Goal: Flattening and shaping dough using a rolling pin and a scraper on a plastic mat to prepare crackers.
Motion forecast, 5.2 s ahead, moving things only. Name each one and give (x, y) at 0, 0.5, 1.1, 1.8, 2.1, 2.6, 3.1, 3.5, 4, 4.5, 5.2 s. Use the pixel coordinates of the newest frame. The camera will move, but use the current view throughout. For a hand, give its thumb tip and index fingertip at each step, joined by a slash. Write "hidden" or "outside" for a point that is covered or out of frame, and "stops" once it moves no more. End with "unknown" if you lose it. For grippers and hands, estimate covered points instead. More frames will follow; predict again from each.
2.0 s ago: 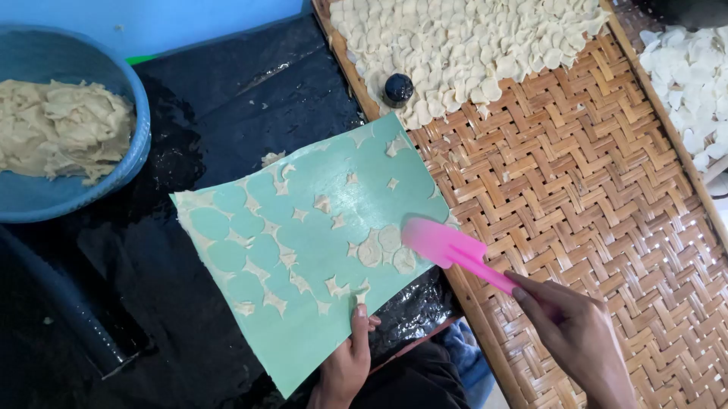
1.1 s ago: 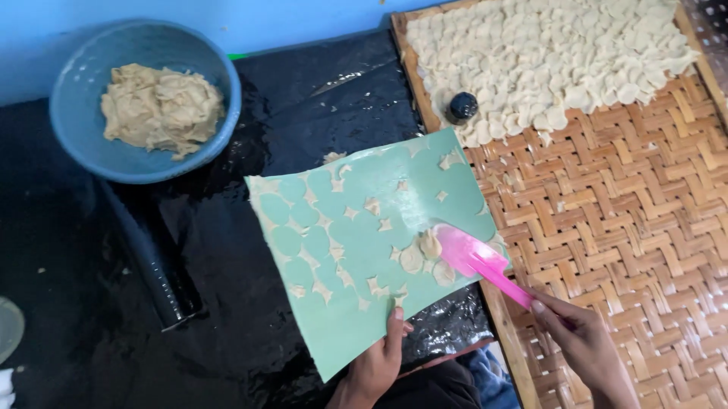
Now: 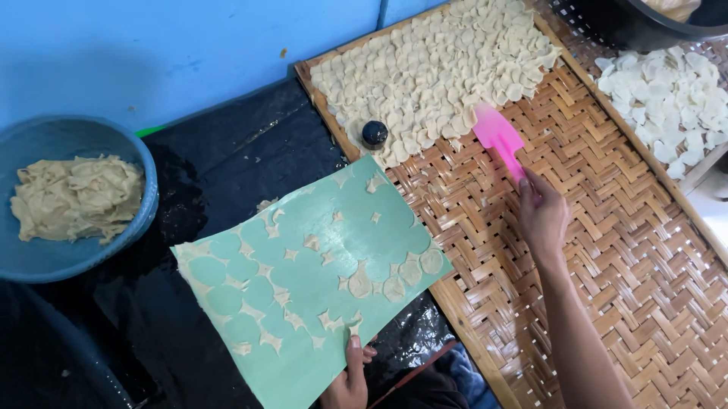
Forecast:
green plastic mat: (312, 275) (313, 274) (209, 322) (209, 319) (208, 319) (209, 318) (209, 319) (211, 319) stops
pink spatula: (506, 148) (485, 170) (407, 237) (382, 237) (374, 236) (378, 237) (378, 241) (362, 237) (373, 241) (371, 253) (410, 257)
left hand: (356, 340)/(361, 335) (358, 339)/(367, 337) (299, 348)/(311, 331) (300, 346)/(311, 335) stops
right hand: (525, 181)/(525, 168) (518, 222)/(517, 201) (455, 283)/(450, 258) (422, 281)/(418, 259) (413, 280)/(409, 256) (416, 286)/(411, 260) (417, 291)/(412, 263) (408, 290)/(403, 264) (415, 284)/(411, 263) (418, 301)/(411, 273) (453, 300)/(449, 279)

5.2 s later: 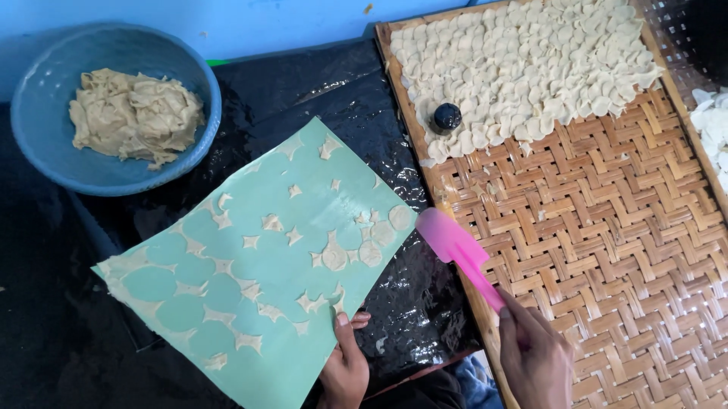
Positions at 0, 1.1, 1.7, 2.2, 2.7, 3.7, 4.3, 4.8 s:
green plastic mat: (264, 266) hidden (378, 240) (390, 241) stops
pink spatula: (466, 257) (585, 196) (607, 170) (526, 252) (501, 280) (499, 281) (493, 286) (483, 298)
round dough piece: (400, 217) (573, 144) (615, 128) hidden hidden hidden hidden hidden
round dough piece: (333, 257) (333, 257) (333, 257) (333, 257) (333, 257) (333, 257) (426, 270) (423, 282)
right hand: (504, 310)/(504, 288) (588, 246)/(584, 235) (607, 222)/(619, 201) (572, 313)/(571, 292) (551, 339)/(549, 311) (550, 331)/(543, 308) (550, 333)/(539, 314) (545, 335)/(528, 327)

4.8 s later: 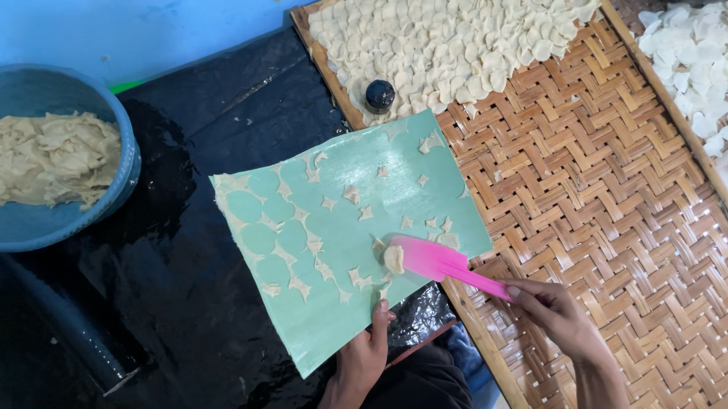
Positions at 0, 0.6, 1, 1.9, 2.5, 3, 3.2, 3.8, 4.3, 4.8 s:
pink spatula: (450, 266) (542, 161) (553, 119) (527, 257) (503, 264) (518, 239) (561, 172) (567, 115) (521, 189) (493, 261)
round dough piece: (394, 259) (508, 118) (531, 79) hidden hidden hidden hidden hidden hidden hidden
round dough piece: (448, 241) (448, 241) (448, 241) (448, 241) (446, 239) (466, 211) (519, 126) hidden hidden hidden
right hand: (514, 292)/(498, 286) (564, 214)/(564, 204) (565, 163)/(571, 156) (577, 308)/(579, 287) (551, 310)/(551, 291) (565, 284)/(549, 283) (586, 222)/(570, 224) (579, 157)/(578, 148) (565, 241)/(566, 219) (552, 303)/(545, 281)

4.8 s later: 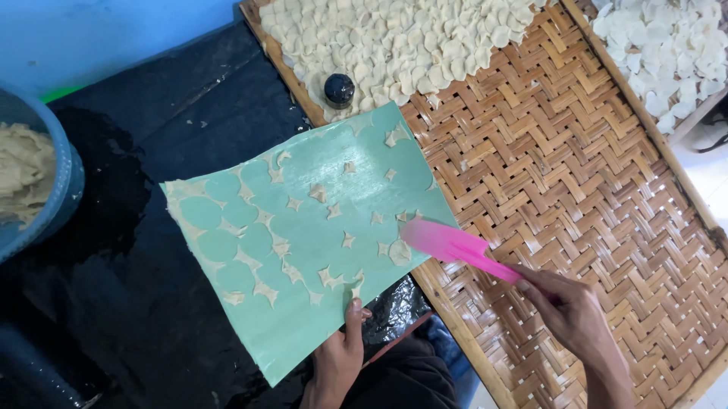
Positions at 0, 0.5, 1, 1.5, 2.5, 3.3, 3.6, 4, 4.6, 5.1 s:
green plastic mat: (309, 229) (310, 229) (311, 230) (316, 233) (319, 233) (312, 239) (256, 280) (225, 281) (232, 267) (228, 267)
pink spatula: (465, 251) (455, 254) (466, 250) (459, 262) (508, 94) (523, 146) (476, 161) (351, 231) (285, 304) (259, 304)
left hand: (357, 304)/(364, 312) (356, 304)/(363, 311) (358, 305)/(365, 315) (360, 307)/(366, 316) (360, 307)/(364, 310) (311, 313)/(337, 309) (187, 320)/(220, 321) (167, 317)/(135, 318) (179, 317)/(170, 326) (177, 332)/(165, 334)
right hand: (523, 288)/(516, 267) (510, 284)/(496, 270) (522, 279)/(513, 267) (517, 284)/(503, 278) (514, 155)/(524, 126) (543, 218)/(535, 206) (507, 236)/(500, 220) (402, 292)/(389, 275) (351, 340)/(339, 319) (327, 334)/(314, 311)

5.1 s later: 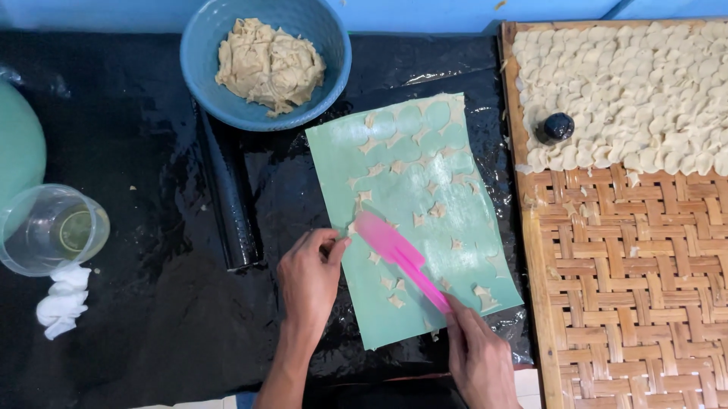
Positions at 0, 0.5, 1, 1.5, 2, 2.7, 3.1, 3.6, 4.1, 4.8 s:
green plastic mat: (409, 216) (404, 213) (411, 201) (409, 202) (405, 198) (409, 193) stops
pink spatula: (405, 259) (431, 244) (539, 252) (513, 235) (495, 286) (408, 248) (431, 252) (410, 222) (435, 295) (417, 269)
clump of dough scraps: hidden hidden hidden hidden hidden (397, 247) (411, 252) (394, 286) (391, 284) (330, 248)
left hand: (346, 241)/(334, 237) (362, 315)/(367, 329) (341, 275)/(345, 271) (331, 273)/(338, 266) (328, 274)/(343, 270) (329, 271)/(350, 263) (334, 272)/(350, 267) (337, 276)/(352, 267) (326, 269)/(354, 270) (369, 283)/(348, 270)
right hand: (451, 319)/(449, 293) (472, 313)/(453, 304) (567, 318)/(564, 298) (544, 296)/(555, 274) (539, 339)/(536, 303) (463, 313)/(452, 273) (486, 304)/(475, 271) (464, 270)/(448, 236) (507, 322)/(482, 290) (478, 308)/(466, 282)

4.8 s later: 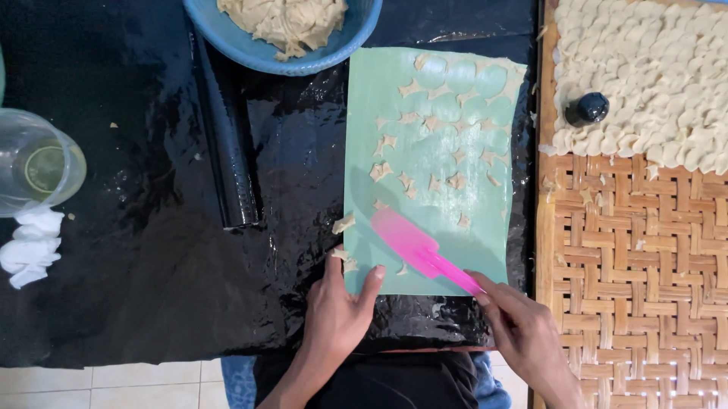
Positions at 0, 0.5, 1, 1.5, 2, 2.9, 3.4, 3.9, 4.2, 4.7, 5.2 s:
green plastic mat: (430, 173) (427, 176) (427, 176) (426, 173) (426, 173) (427, 187) (412, 180) (402, 191) (404, 182) (399, 188) (384, 199)
pink spatula: (425, 256) (447, 249) (433, 258) (401, 303) (403, 230) (414, 196) (463, 273) (438, 221) (438, 244) (451, 233) (471, 243)
clump of dough scraps: (342, 224) (342, 224) (342, 224) (342, 224) (357, 192) (378, 159) (411, 243) (402, 248) (410, 220) (422, 173) (422, 173)
clump of dough scraps: hidden hidden hidden hidden hidden hidden (404, 191) (402, 181) (395, 142) stops
left hand: (377, 267)/(352, 249) (426, 296)/(365, 210) (428, 312)/(367, 210) (284, 264)/(297, 222) (304, 263)/(300, 245) (358, 292)/(361, 298) (324, 265)/(339, 281) (339, 274)/(350, 300) (343, 272)/(353, 300) (335, 277)/(353, 299) (309, 275)/(318, 301)
right hand: (485, 304)/(476, 275) (498, 299)/(494, 271) (486, 309)/(478, 279) (474, 332)/(453, 300) (452, 283)/(442, 251) (470, 244)/(453, 209) (524, 314)/(510, 282) (507, 273)/(488, 238) (499, 287)/(477, 253) (504, 287)/(497, 252) (527, 292)/(507, 253)

